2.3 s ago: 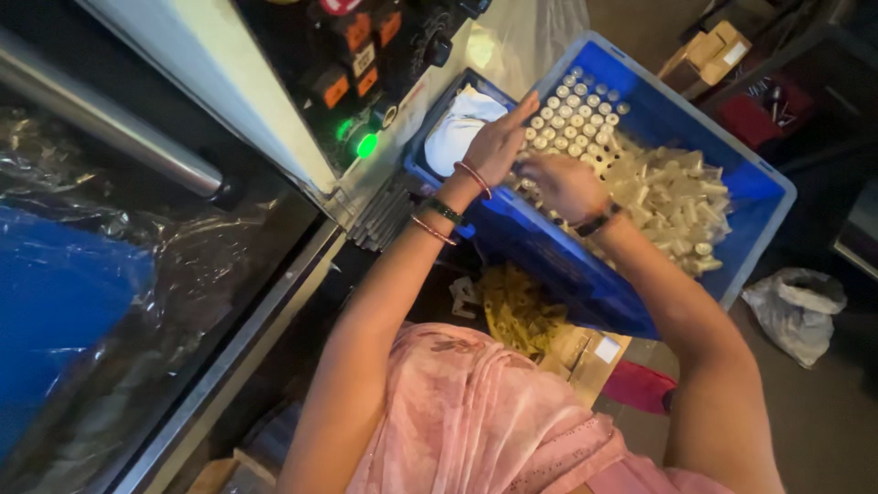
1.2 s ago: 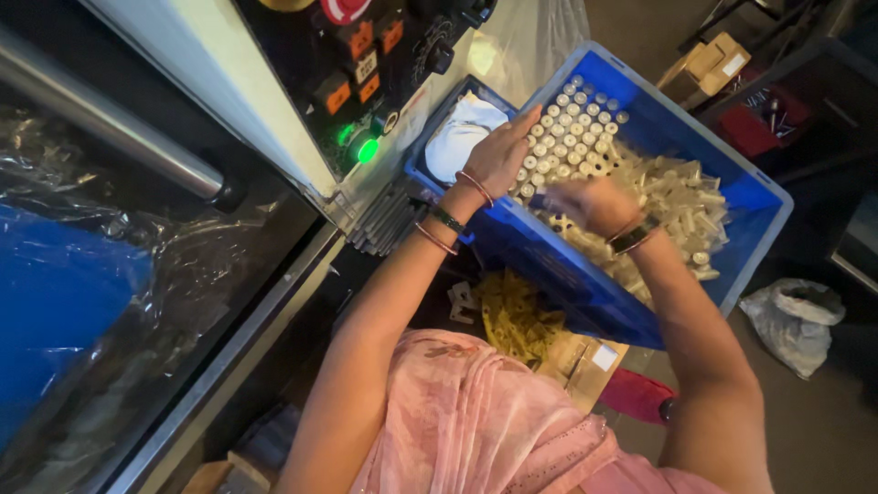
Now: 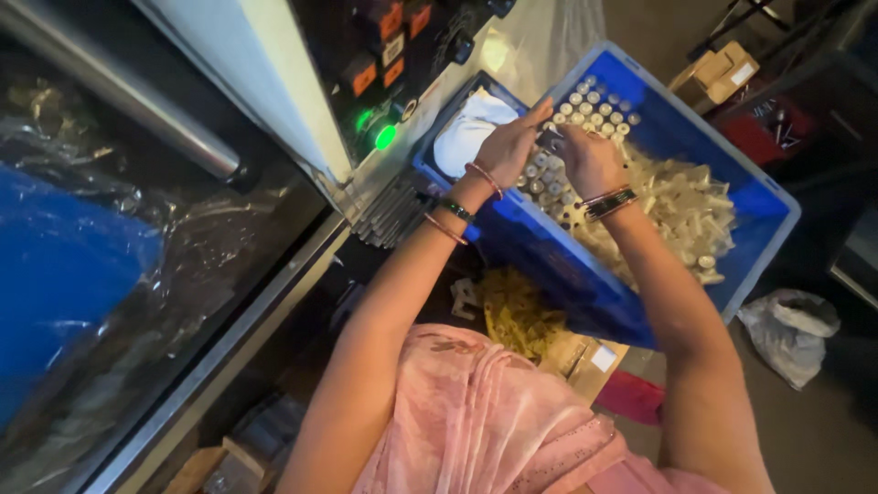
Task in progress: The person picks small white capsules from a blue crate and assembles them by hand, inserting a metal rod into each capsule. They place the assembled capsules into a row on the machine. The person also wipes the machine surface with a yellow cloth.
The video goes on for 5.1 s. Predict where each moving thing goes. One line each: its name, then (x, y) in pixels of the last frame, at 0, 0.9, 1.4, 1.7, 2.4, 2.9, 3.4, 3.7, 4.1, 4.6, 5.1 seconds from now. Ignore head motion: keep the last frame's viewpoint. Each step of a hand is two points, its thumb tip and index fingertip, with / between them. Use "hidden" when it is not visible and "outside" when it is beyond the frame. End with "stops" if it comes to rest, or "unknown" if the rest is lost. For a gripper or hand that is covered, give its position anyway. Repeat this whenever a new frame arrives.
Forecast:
yellow cloth: (520, 313) (520, 313) (520, 313) (520, 313) (504, 317) (499, 321) (481, 335) stops
left hand: (532, 131)/(548, 99) (455, 304)/(463, 282) (438, 295)/(433, 267) (429, 296)/(421, 267) (471, 248)/(473, 253) (487, 247)/(518, 288) (484, 275)/(481, 239) (360, 226)/(339, 166) outside outside outside
right hand: (563, 142)/(559, 128) (440, 283)/(443, 283) (445, 238)/(446, 240) (402, 248)/(393, 233) (501, 290)/(505, 279) (494, 285)/(494, 278) (475, 256)/(473, 233) (365, 168)/(367, 153) (99, 219)/(50, 197) (47, 194)/outside (51, 184)/outside

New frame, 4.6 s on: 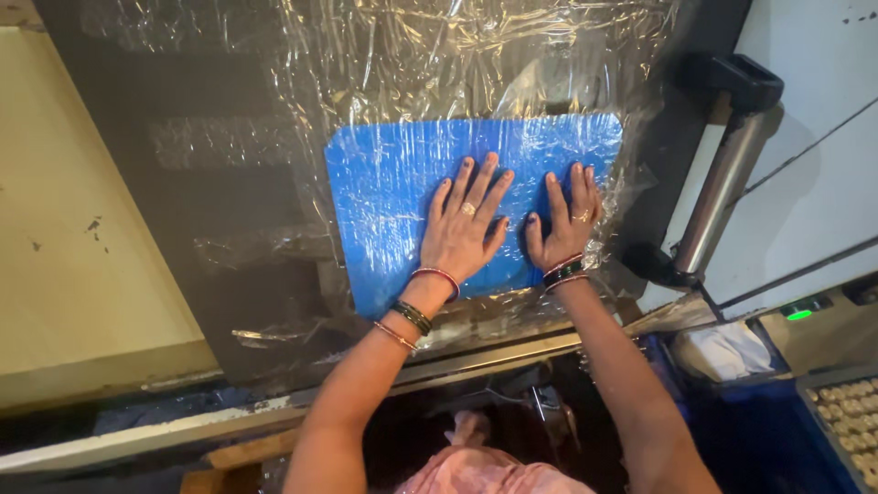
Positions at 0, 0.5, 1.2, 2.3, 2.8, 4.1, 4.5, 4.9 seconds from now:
sliding machine door with blue window: (466, 206) (466, 206) (466, 206) (466, 206) (466, 206) (445, 205) (441, 193) (378, 215)
left hand: (503, 219)/(508, 171) (493, 214)/(499, 176) (471, 208)/(487, 187) (463, 212)/(481, 194) (461, 212)/(479, 196) (665, 276)/(657, 221) (689, 281)/(680, 256) (603, 280)/(605, 254)
right hand: (533, 214)/(552, 176) (536, 211)/(545, 176) (527, 212)/(538, 175) (526, 214)/(535, 181) (526, 215)/(533, 180) (682, 182)/(705, 130) (676, 197)/(696, 137) (592, 240)/(605, 189)

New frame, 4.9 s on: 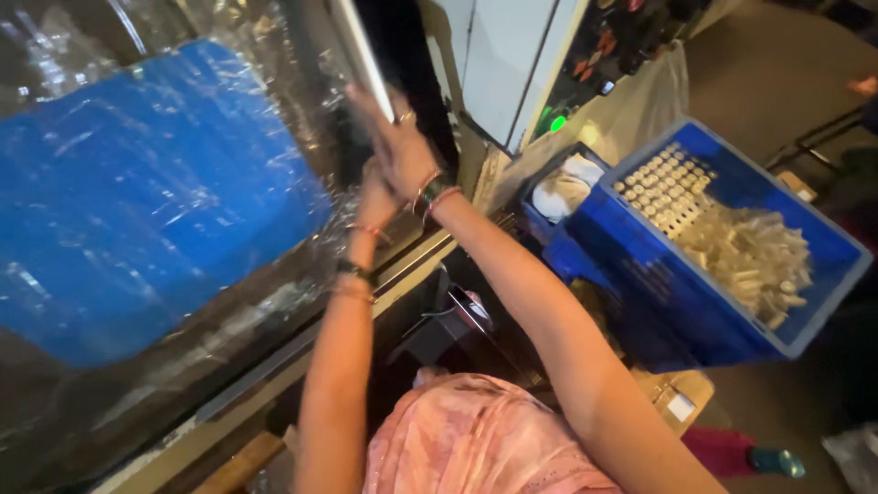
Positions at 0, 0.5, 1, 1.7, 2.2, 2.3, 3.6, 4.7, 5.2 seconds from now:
sliding machine door with blue window: (144, 206) (33, 312) outside outside stops
steel rod: hidden hidden (190, 180) (190, 180) (192, 187) (191, 187) (204, 200) (496, 281) (496, 280)
steel rod: (522, 280) (522, 280) (522, 280) (522, 280) (522, 280) (522, 280) (522, 280) (505, 234) (257, 216)
small metal driving clamp: hidden hidden (152, 208) (152, 208) (152, 208) (152, 208) (170, 204) hidden (509, 264)
small metal driving clamp: hidden hidden hidden hidden hidden hidden hidden (501, 228) (230, 212)
left hand: (419, 170)/(410, 146) (209, 265)/(239, 265) (2, 290)/outside (220, 178)/(209, 184) (151, 179)/(149, 182) (152, 177)/(149, 179) (179, 175)/(169, 169) (506, 266)/(510, 254) (273, 200)/(281, 199)
right hand: (380, 138)/(350, 82) (489, 233)/(479, 227) (568, 124)/(559, 128) (594, 127)/(588, 133) (604, 139)/(585, 143) (596, 151)/(577, 156) (527, 259)/(530, 250) (501, 242)/(496, 238) (596, 149)/(591, 153)

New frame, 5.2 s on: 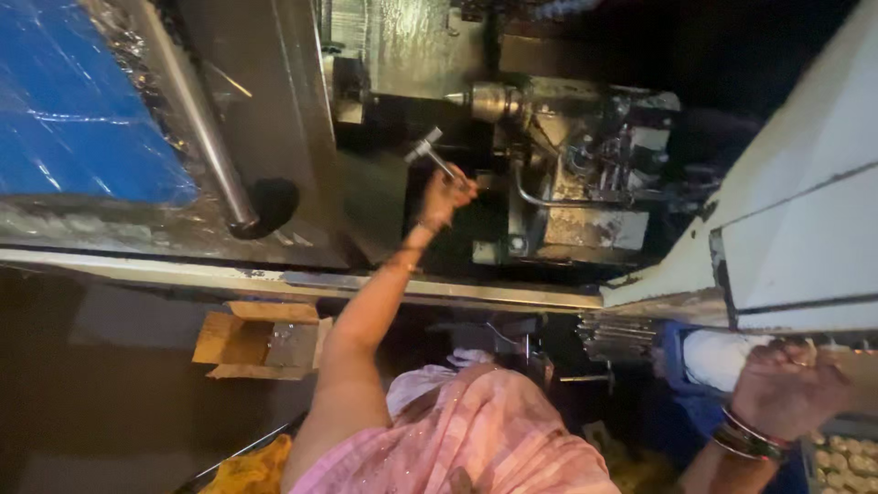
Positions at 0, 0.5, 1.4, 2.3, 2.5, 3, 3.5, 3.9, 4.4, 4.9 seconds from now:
sliding machine door with blue window: (80, 117) (80, 117) (80, 117) (80, 117) (80, 117) (80, 117) (80, 117) (80, 117) (185, 177) (244, 123)
steel rod: (440, 162) (410, 104) (412, 95) (410, 95) (409, 96) (408, 95) (406, 95) (412, 93) (412, 93) hidden
small metal driving clamp: (424, 145) (384, 97) (378, 93) (376, 93) (375, 93) (374, 93) (373, 92) (376, 90) (376, 90) hidden
left hand: (463, 158)/(470, 160) (434, 79)/(423, 79) (431, 56)/(430, 52) (431, 60)/(426, 55) (429, 62)/(425, 57) (435, 57)/(425, 57) (439, 65)/(432, 59) (270, 162)/(257, 139) (246, 122)/(186, 105) (449, 165)/(418, 148)
right hand: (826, 370)/(816, 370) (870, 382)/(852, 379) (856, 380)/(846, 381) (845, 373)/(835, 379) (848, 375)/(835, 378) outside/(845, 387) outside/(839, 378) (829, 357)/(822, 355) (821, 339)/(807, 327) (819, 340)/(804, 326)

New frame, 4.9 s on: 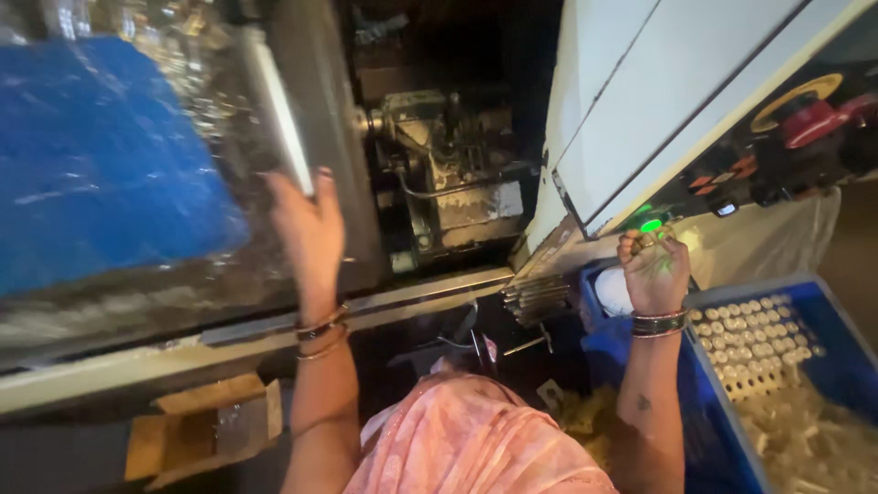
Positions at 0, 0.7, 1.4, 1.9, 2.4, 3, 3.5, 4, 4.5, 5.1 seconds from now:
sliding machine door with blue window: (103, 165) (313, 113) (356, 145) stops
steel rod: (524, 346) (524, 346) (506, 345) (562, 359) (532, 374) (521, 363) (537, 354) (542, 359) (541, 351) (519, 352)
flat metal snap gauge: (550, 394) (550, 394) (550, 394) (550, 394) (548, 389) (533, 357) (542, 354) (542, 364) (541, 356) (514, 354)
left hand: (323, 174)/(294, 169) (523, 216)/(517, 183) (495, 354)/(501, 334) (538, 356)/(536, 354) (537, 375)/(545, 367) (531, 349)/(531, 359) (534, 348)/(540, 362) (536, 356)/(536, 370) (537, 351)/(537, 367) (520, 335)/(532, 334)
right hand: (668, 237)/(655, 231) (575, 314)/(576, 305) (525, 332)/(515, 325) (574, 344)/(583, 340) (538, 386)/(549, 382) (528, 362)/(535, 346) (519, 363)/(547, 337) (515, 361)/(536, 355) (513, 358)/(547, 328) (508, 361)/(524, 332)

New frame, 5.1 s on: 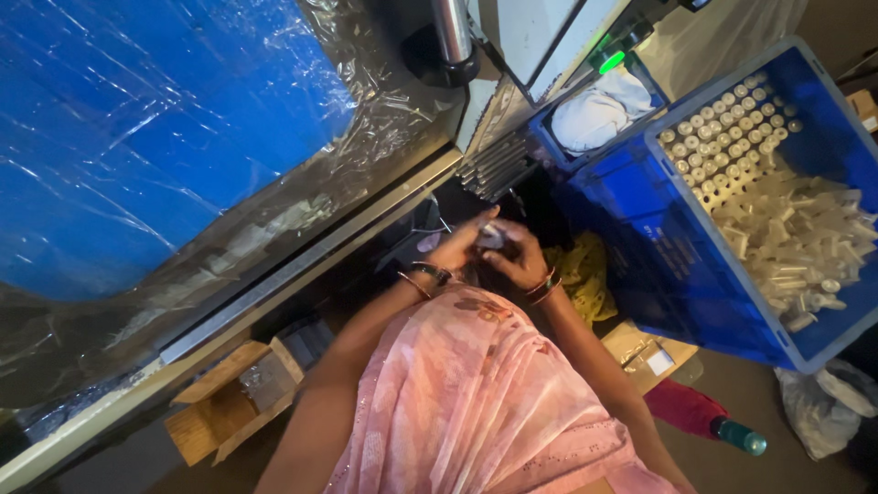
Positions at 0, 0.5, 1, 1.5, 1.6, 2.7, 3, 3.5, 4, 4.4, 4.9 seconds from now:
steel rod: (492, 235) (567, 215) (535, 271) (538, 210) (537, 202) (516, 213) (516, 213) (533, 208) (508, 212) (468, 233) (542, 232)
flat metal snap gauge: (488, 242) (450, 191) (481, 242) (496, 248) (488, 247) (492, 242) (494, 244) (496, 254) (483, 249) (465, 241) (440, 231)
flat metal snap gauge: (538, 274) (538, 274) (527, 256) (516, 238) (505, 224) (499, 221) (499, 221) (521, 226) (505, 225) (434, 224) (451, 230)
left hand: (489, 217)/(500, 211) (451, 154)/(451, 173) (491, 210)/(496, 216) (520, 222)/(527, 229) (502, 210)/(509, 220) (498, 205)/(508, 212) (500, 208)/(508, 215) (515, 211)/(522, 226) (496, 207)/(501, 227) (468, 196)/(474, 194) (436, 186)/(441, 212)
right hand: (485, 253)/(491, 217) (539, 214)/(553, 216) (519, 283)/(534, 263) (524, 216)/(527, 223) (533, 213)/(525, 206) (525, 221)/(520, 207) (524, 222)/(522, 208) (506, 233)/(533, 204) (485, 228)/(504, 214) (460, 245)/(465, 231) (521, 241)/(542, 239)

